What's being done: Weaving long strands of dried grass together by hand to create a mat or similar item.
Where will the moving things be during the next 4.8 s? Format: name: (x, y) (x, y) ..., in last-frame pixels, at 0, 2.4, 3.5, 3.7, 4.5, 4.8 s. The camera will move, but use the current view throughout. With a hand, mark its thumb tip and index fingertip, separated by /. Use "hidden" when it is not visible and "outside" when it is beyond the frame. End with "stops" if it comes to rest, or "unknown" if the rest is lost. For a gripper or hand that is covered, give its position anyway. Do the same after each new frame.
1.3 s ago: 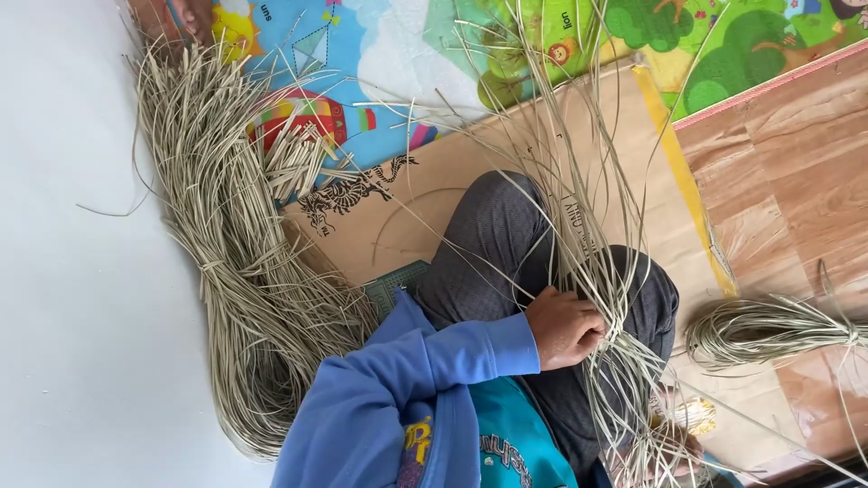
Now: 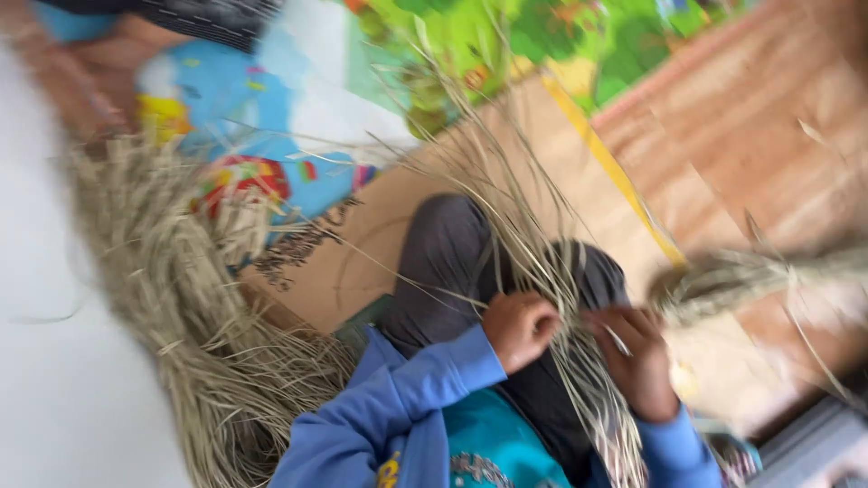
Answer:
partly woven bunch of dried grass strands: (570, 317) (561, 331) (546, 321) stops
right hand: (580, 320)/(580, 314) (556, 320)/(566, 326) (550, 313)/(556, 312) (552, 313)/(561, 315) (559, 305)/(560, 305) (561, 310)/(561, 315)

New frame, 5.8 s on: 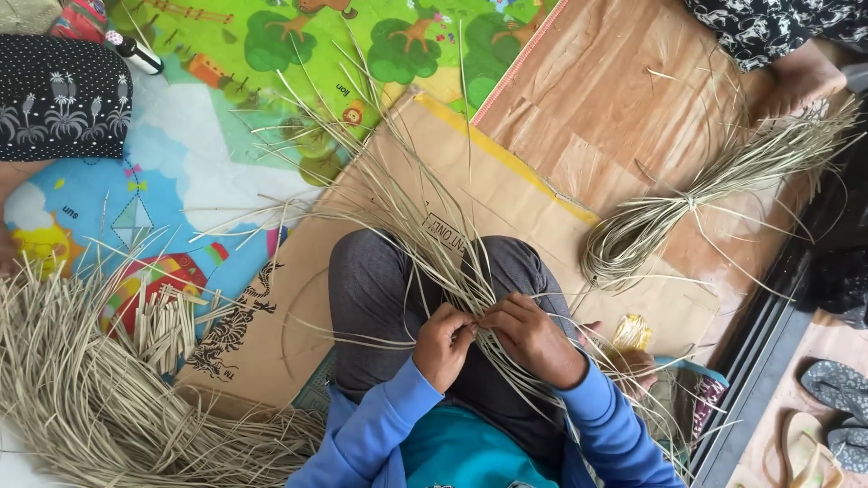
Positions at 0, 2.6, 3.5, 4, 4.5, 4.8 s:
left hand: (475, 326)/(476, 329) (66, 277)/(49, 285) (466, 316)/(474, 315) (473, 313)/(482, 308) (476, 313)/(476, 312) (478, 319)/(478, 316)
right hand: (490, 320)/(481, 324) (506, 310)/(499, 313) (492, 304)/(488, 304) (495, 318)/(487, 314) (493, 317)/(488, 315) (475, 290)/(482, 282)

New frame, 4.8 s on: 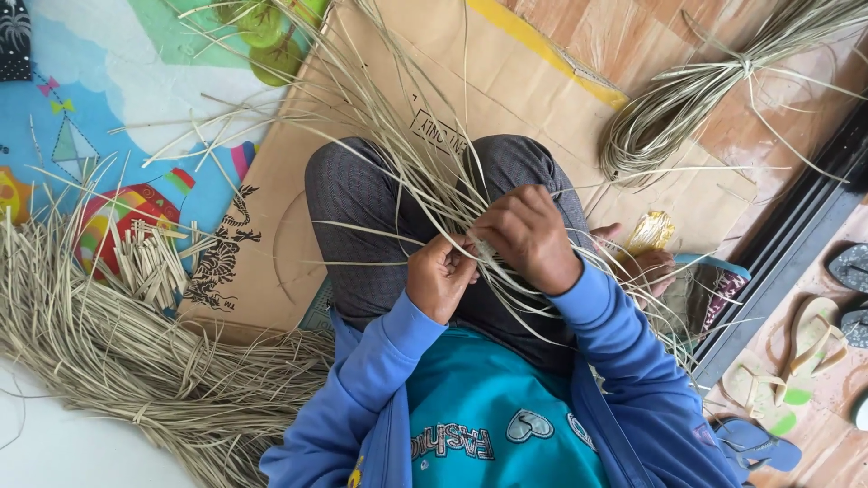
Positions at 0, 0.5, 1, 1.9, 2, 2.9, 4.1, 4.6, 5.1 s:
partly woven bunch of dried grass strands: (479, 244) (485, 233) (480, 232) (489, 232) (491, 231) (488, 232) (504, 228) (501, 226) (496, 224)
left hand: (474, 252)/(475, 248) (469, 244)/(472, 240) (474, 242)/(474, 240) (223, 170)/(246, 169) (338, 196)/(307, 179) (481, 244)/(480, 244) (490, 247)/(490, 237) (485, 240)/(489, 237) (480, 241)/(464, 233)
right hand: (466, 228)/(474, 217) (482, 250)/(489, 250) (489, 245)/(486, 244) (499, 268)/(492, 259) (498, 268)/(491, 259) (640, 271)/(633, 273) (463, 450)/(453, 442) (494, 258)/(498, 225) (500, 248)/(485, 231)

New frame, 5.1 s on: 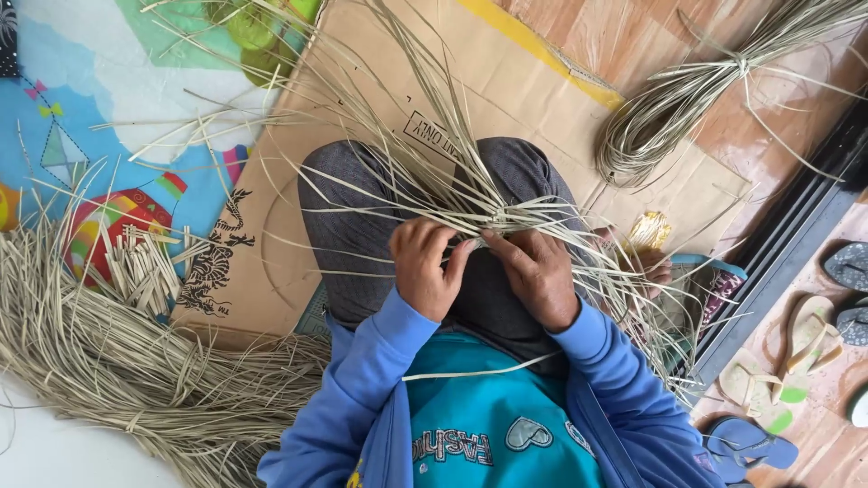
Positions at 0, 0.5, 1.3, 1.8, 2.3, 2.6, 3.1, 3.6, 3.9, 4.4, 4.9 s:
partly woven bunch of dried grass strands: (494, 224) (490, 228) (502, 230) (498, 227) (505, 226) (498, 227) (514, 233) stops
left hand: (478, 241)/(462, 233) (481, 236)/(471, 243) (491, 242)/(485, 246) (482, 239)/(486, 244) (495, 246)/(489, 252) (491, 245)/(487, 253) (499, 249)/(504, 249) (496, 243)/(498, 250) (498, 247)/(497, 255) (499, 248)/(502, 251) (494, 250)/(503, 248)
right hand: (498, 248)/(483, 232) (579, 239)/(569, 227) (521, 307)/(499, 298) (780, 270)/(755, 253) (495, 243)/(489, 239) (485, 244)/(485, 236) (503, 282)/(500, 281) (526, 299)/(539, 297) (518, 255)/(520, 252) (519, 255)/(529, 251) (504, 258)/(510, 258)

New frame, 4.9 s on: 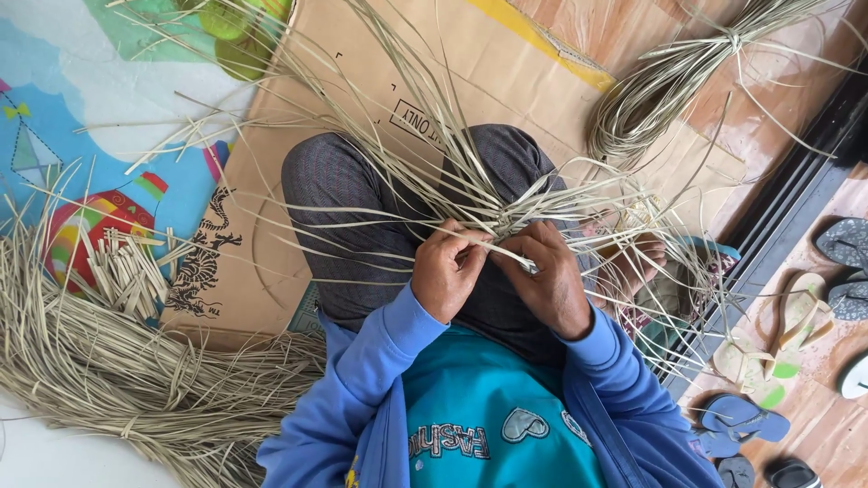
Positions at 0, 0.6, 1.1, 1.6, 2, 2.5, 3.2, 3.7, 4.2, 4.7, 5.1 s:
right hand: (492, 251)/(499, 251) (498, 227)/(499, 232) (483, 237)/(484, 232) (507, 262)/(511, 264) (502, 259)/(498, 258) (502, 247)/(512, 244) (495, 245)/(500, 245) (505, 244)/(503, 228) (818, 219)/(827, 184) (496, 235)/(505, 236) (460, 315)/(442, 309)

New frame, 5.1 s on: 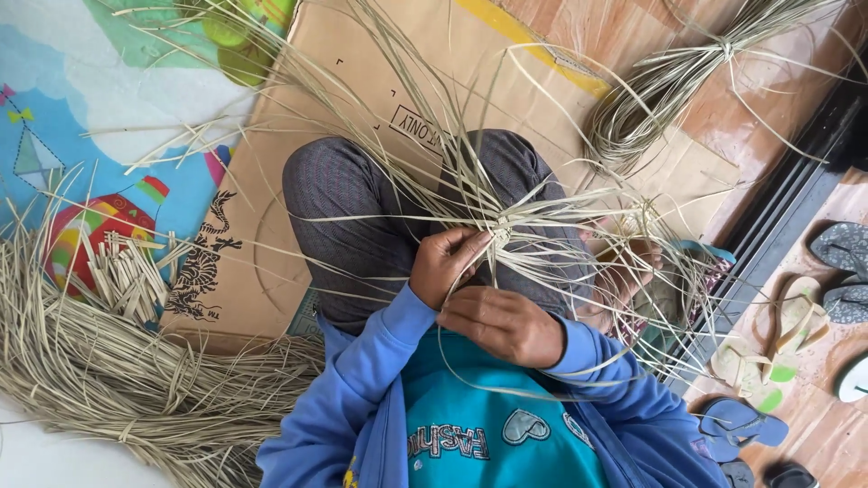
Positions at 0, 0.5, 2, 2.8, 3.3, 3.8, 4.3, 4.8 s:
left hand: (486, 236)/(487, 243) (444, 276)/(448, 230) (478, 246)/(479, 245) (479, 246)/(483, 243) (486, 250)/(482, 248) (492, 248)/(493, 246) (488, 250)/(490, 248) (497, 249)/(489, 246)
right hand: (461, 315)/(443, 310) (483, 256)/(483, 231) (491, 233)/(487, 230) (501, 264)/(489, 258) (480, 230)/(483, 223) (479, 250)/(484, 230) (510, 274)/(508, 269) (575, 348)/(581, 364)

